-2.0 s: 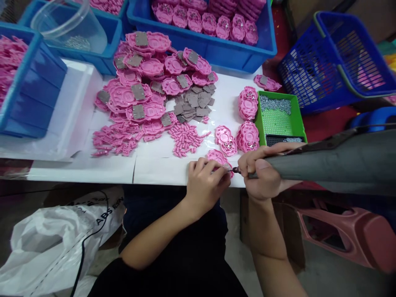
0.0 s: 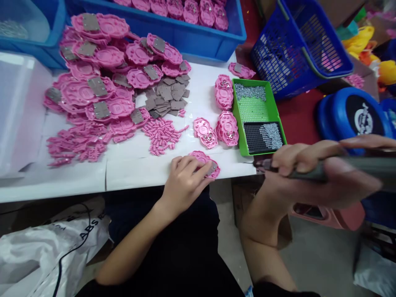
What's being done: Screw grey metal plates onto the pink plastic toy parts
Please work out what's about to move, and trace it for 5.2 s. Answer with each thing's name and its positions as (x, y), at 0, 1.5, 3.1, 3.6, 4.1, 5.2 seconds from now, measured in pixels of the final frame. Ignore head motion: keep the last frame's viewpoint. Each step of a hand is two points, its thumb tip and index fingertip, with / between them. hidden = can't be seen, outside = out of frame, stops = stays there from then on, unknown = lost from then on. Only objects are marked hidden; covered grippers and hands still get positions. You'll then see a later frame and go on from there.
grey electric screwdriver: (328, 169) outside hidden (337, 182) (313, 165) (302, 161)
pink toy part with grey plate: (205, 165) (206, 168) (215, 157) (215, 159) (216, 165) (216, 165)
left hand: (211, 175)/(211, 163) (213, 179)/(215, 171) (246, 172)/(242, 166) (240, 174)/(239, 171) (217, 176)/(224, 172) (218, 176)/(221, 174)
right hand: (304, 159)/(325, 149) (354, 130)/(374, 124) unknown

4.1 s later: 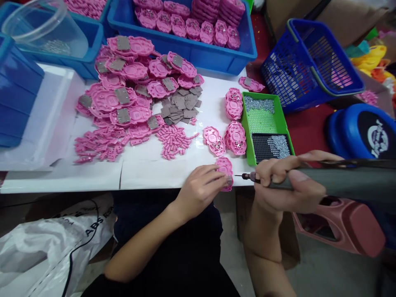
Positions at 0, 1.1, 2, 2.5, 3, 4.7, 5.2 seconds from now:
grey electric screwdriver: (322, 181) (311, 176) (315, 221) (309, 217) (302, 212) (298, 174) (348, 192)
left hand: (225, 184)/(231, 180) (225, 185)/(228, 182) (231, 195)/(232, 193) (232, 192)/(231, 193) (231, 192)/(228, 178) (228, 185)/(222, 158) (218, 192)/(221, 183)
right hand: (284, 173)/(302, 158) (257, 174)/(268, 163) (308, 221)/(333, 203) unknown

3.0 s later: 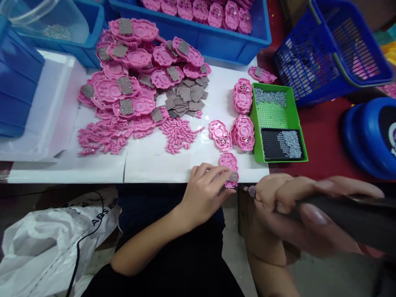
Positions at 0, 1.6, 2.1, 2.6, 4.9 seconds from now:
grey electric screwdriver: (325, 214) (319, 171) (376, 193) hidden hidden
pink toy part with grey plate: (229, 170) (230, 168) (224, 173) (194, 43) (214, 67)
left hand: (237, 188)/(234, 173) (234, 181)/(228, 153) (223, 188)/(226, 179) (184, 74)/(189, 76) (188, 115)/(194, 112)
right hand: (297, 202)/(332, 184) (281, 160)/(292, 144) (374, 181)/(388, 169) unknown

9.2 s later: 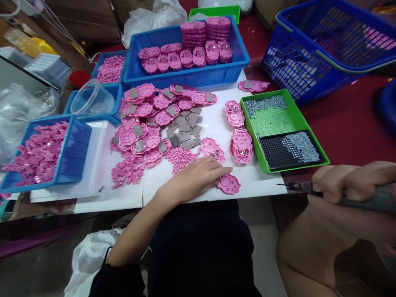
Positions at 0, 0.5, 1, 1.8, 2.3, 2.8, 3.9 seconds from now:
grey electric screwdriver: hidden hidden hidden (296, 194) (290, 194) (279, 198) hidden
pink plastic toy part: (226, 182) (243, 184) (240, 183) (240, 183) (239, 184) stops
left hand: (220, 180)/(231, 172) (240, 193)/(244, 178) (239, 195)/(239, 186) (235, 193)/(239, 190) (235, 192)/(239, 191) (235, 192)/(238, 193) (231, 193)/(240, 192)

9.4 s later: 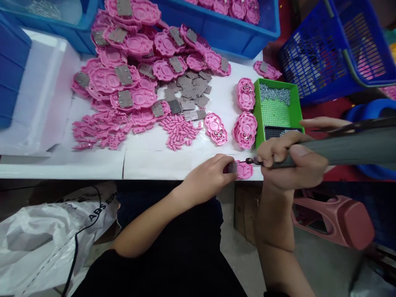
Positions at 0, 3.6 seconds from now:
left hand: (231, 177)/(235, 175) (235, 175)/(235, 156)

